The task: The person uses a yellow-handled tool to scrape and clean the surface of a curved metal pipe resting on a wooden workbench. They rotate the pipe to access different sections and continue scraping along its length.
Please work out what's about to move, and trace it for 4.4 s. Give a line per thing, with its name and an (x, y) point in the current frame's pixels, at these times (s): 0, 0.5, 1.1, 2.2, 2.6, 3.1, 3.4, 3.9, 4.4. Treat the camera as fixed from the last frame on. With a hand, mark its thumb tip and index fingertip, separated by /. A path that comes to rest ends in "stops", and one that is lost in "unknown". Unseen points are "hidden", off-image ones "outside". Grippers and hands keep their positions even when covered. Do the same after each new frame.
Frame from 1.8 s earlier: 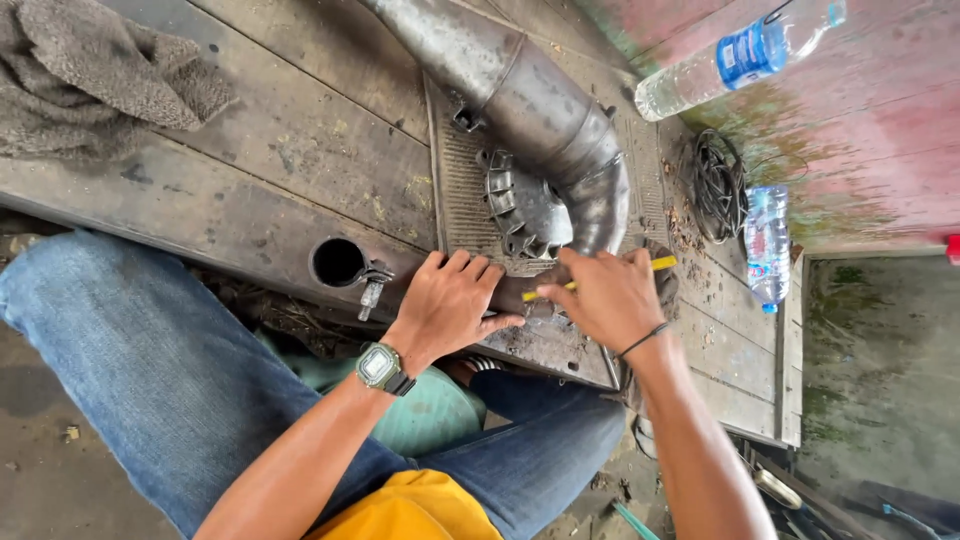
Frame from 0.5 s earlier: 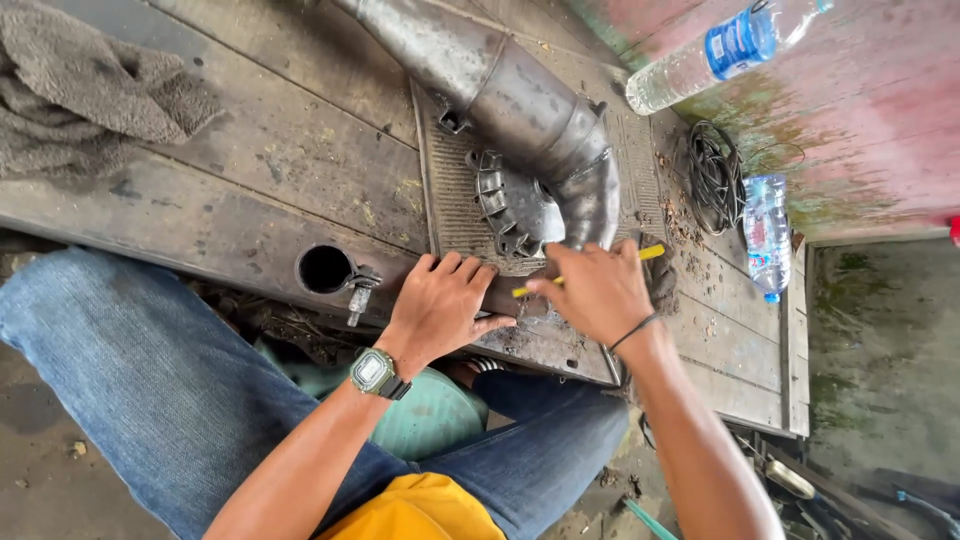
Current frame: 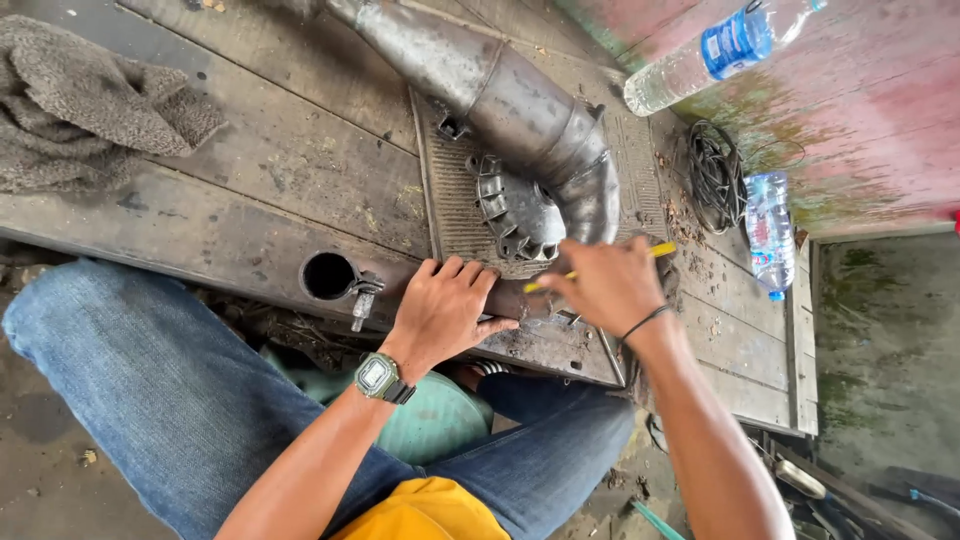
yellow-handled wire brush: (600, 267) (610, 252) (594, 270) (598, 284) (600, 272) (586, 274) (694, 306) (636, 367) (617, 365)
curved metal exhaust pipe: (540, 118) (537, 121) (541, 122) (537, 123) (538, 122) (539, 121) (540, 126) (568, 139) (596, 154)
left hand: (510, 326)/(492, 277) (510, 324)/(490, 275) (509, 328)/(492, 278) (508, 325)/(490, 276) (507, 326)/(490, 276) (509, 327)/(491, 278) (528, 336)/(509, 282) (563, 355)/(550, 298) (577, 332)/(574, 284)
right hand: (544, 288)/(561, 278) (555, 270)/(568, 251) (537, 285)/(555, 278) (539, 295)/(557, 280) (540, 294)/(561, 278) (527, 289)/(542, 279) (671, 289)/(673, 304) (648, 362)/(629, 366) (631, 350)/(626, 325)

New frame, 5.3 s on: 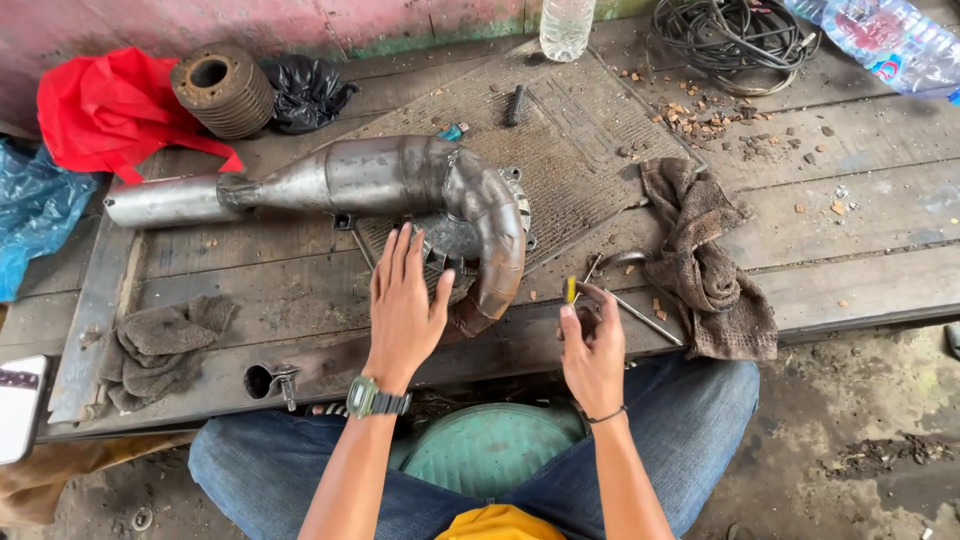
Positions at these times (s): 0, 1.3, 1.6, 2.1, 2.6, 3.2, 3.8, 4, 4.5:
yellow-handled wire brush: (571, 312) (534, 325) (524, 328) (524, 328) (527, 327) (536, 304) (522, 336) (538, 299) (521, 334)
curved metal exhaust pipe: (405, 174) (419, 166) stops
left hand: (451, 271)/(421, 234) (499, 283)/(475, 285) stops
right hand: (566, 309)/(572, 288) (524, 311)/(522, 304) (513, 322)/(523, 314) (515, 317)/(522, 307) (519, 317)/(525, 306) (533, 292)/(537, 283) (515, 327)/(519, 318) (535, 288)/(538, 277) (513, 325)/(516, 313)

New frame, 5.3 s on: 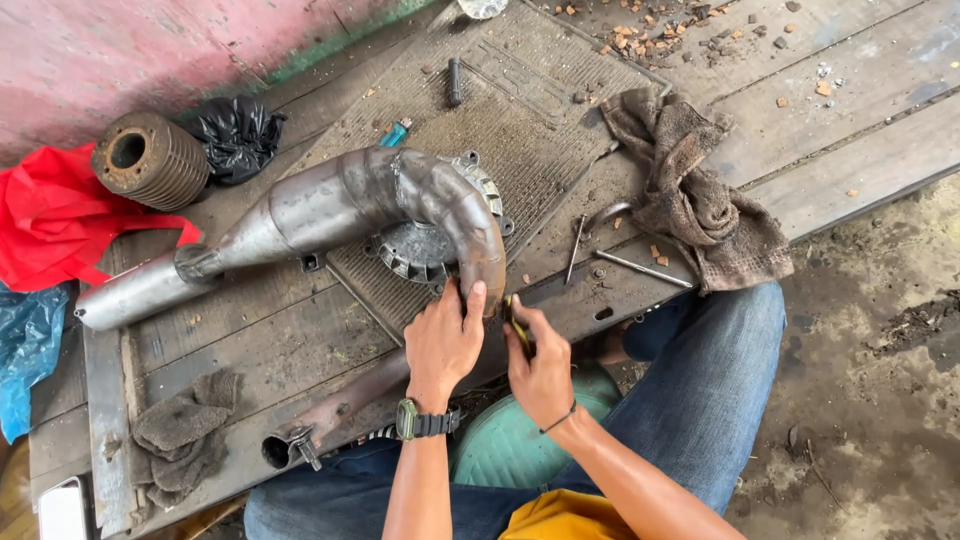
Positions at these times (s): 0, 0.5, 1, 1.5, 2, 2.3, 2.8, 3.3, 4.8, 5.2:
yellow-handled wire brush: (518, 330) (525, 288) (525, 303) (526, 314) (528, 318) (528, 323) (520, 322) (522, 315) (512, 329) (511, 324)
left hand: (478, 284)/(458, 284) (478, 286)/(459, 286) (479, 286)/(460, 287) (478, 285)/(459, 286) (477, 285)/(458, 285) (479, 287)/(458, 287) (479, 287)/(457, 286) (478, 288)/(456, 288) (470, 304)/(451, 303) (466, 302)/(452, 301)
right hand: (508, 324)/(509, 305) (504, 280)/(505, 262) (510, 294)/(508, 279) (510, 306)/(507, 287) (510, 307)/(507, 291) (509, 314)/(505, 296) (507, 308)/(507, 293) (509, 303)/(511, 285) (528, 298)/(512, 337) (526, 295)/(511, 332)

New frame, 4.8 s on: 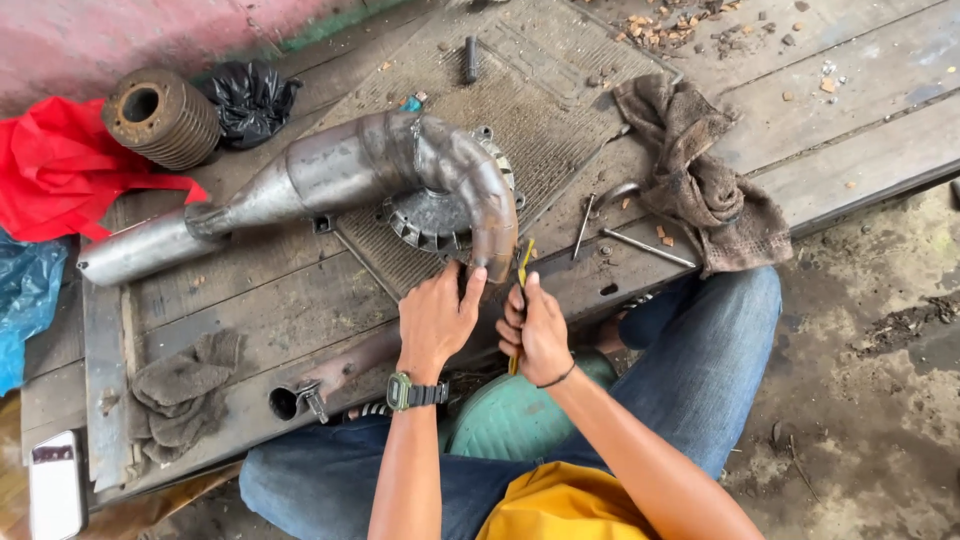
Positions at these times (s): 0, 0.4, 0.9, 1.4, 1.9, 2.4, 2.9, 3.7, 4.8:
yellow-handled wire brush: (519, 300) (519, 294) (516, 320) (519, 312) (523, 312) (513, 326) (523, 305) (517, 317) (519, 328)
right hand: (536, 271)/(519, 307) (535, 267)/(519, 302) (530, 290)/(513, 327) (530, 281)/(518, 317) (529, 280)/(527, 320) (520, 293)/(516, 336) (531, 271)/(527, 313) (525, 284)/(523, 326) (522, 293)/(523, 335)

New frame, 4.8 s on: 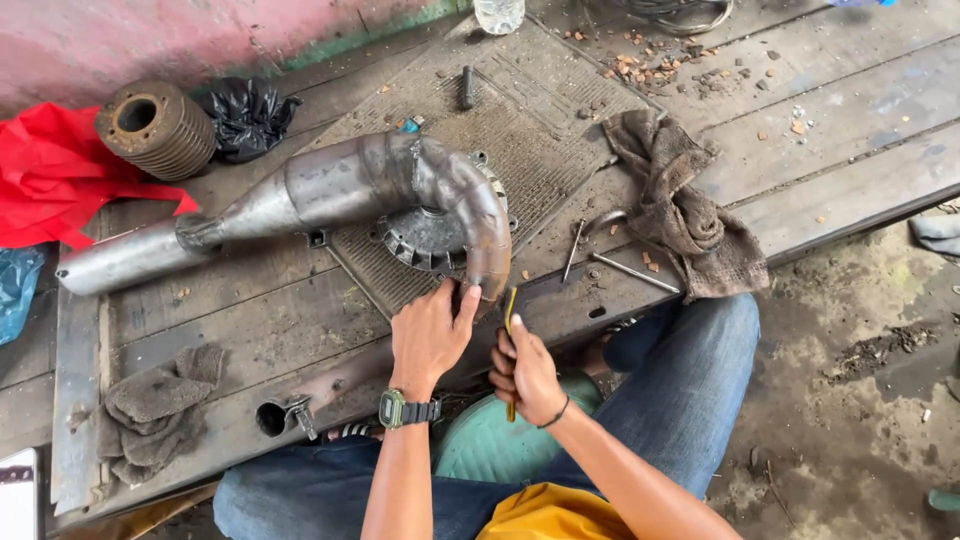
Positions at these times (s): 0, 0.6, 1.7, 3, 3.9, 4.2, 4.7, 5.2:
yellow-handled wire brush: (510, 348) (510, 307) (516, 329) (515, 327) (518, 310) (523, 304) (480, 286) (483, 283)
curved metal exhaust pipe: (372, 175) (372, 175) (372, 175) (371, 178) (348, 195) (351, 195) (351, 193) (348, 201)
left hand: (475, 289)/(453, 292) (475, 290)/(453, 295) (473, 290)/(452, 294) (476, 292)/(454, 300) (479, 323)/(447, 316) (478, 324)/(446, 314) (481, 328)/(448, 320) (476, 332)/(446, 326)
right hand: (514, 313)/(514, 355) (519, 269)/(515, 314) (523, 295)/(519, 337) (521, 293)/(517, 335) (520, 320)/(520, 309) (523, 314)/(537, 308) (490, 298)/(504, 295) (508, 291)/(523, 300)

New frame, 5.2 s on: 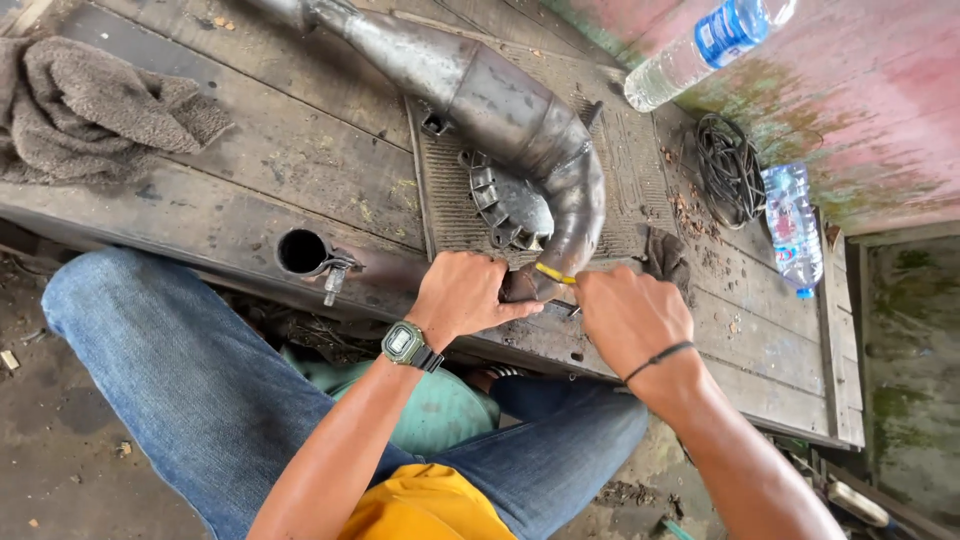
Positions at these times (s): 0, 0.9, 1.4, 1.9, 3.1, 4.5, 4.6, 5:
yellow-handled wire brush: (578, 282) (562, 271) (565, 279) (581, 288) (581, 278) (560, 313) (592, 281) (552, 321)
dark brown rag: (666, 261) (666, 261) (666, 261) (666, 261) (577, 310) (583, 310) (590, 296) (552, 319)
left hand: (536, 314)/(490, 286) (534, 314)/(487, 286) (534, 313)/(487, 287) (536, 317)/(486, 291) (539, 312)/(490, 284) (529, 313)/(491, 285) (526, 307)/(490, 286) (527, 287)/(494, 278)
right hand: (602, 304)/(597, 318) (565, 279)/(576, 297) (572, 288)/(579, 305) (582, 292)/(588, 303) (567, 280)/(578, 266) (536, 312)/(571, 295) (551, 295)/(596, 286) (517, 322)/(544, 320)

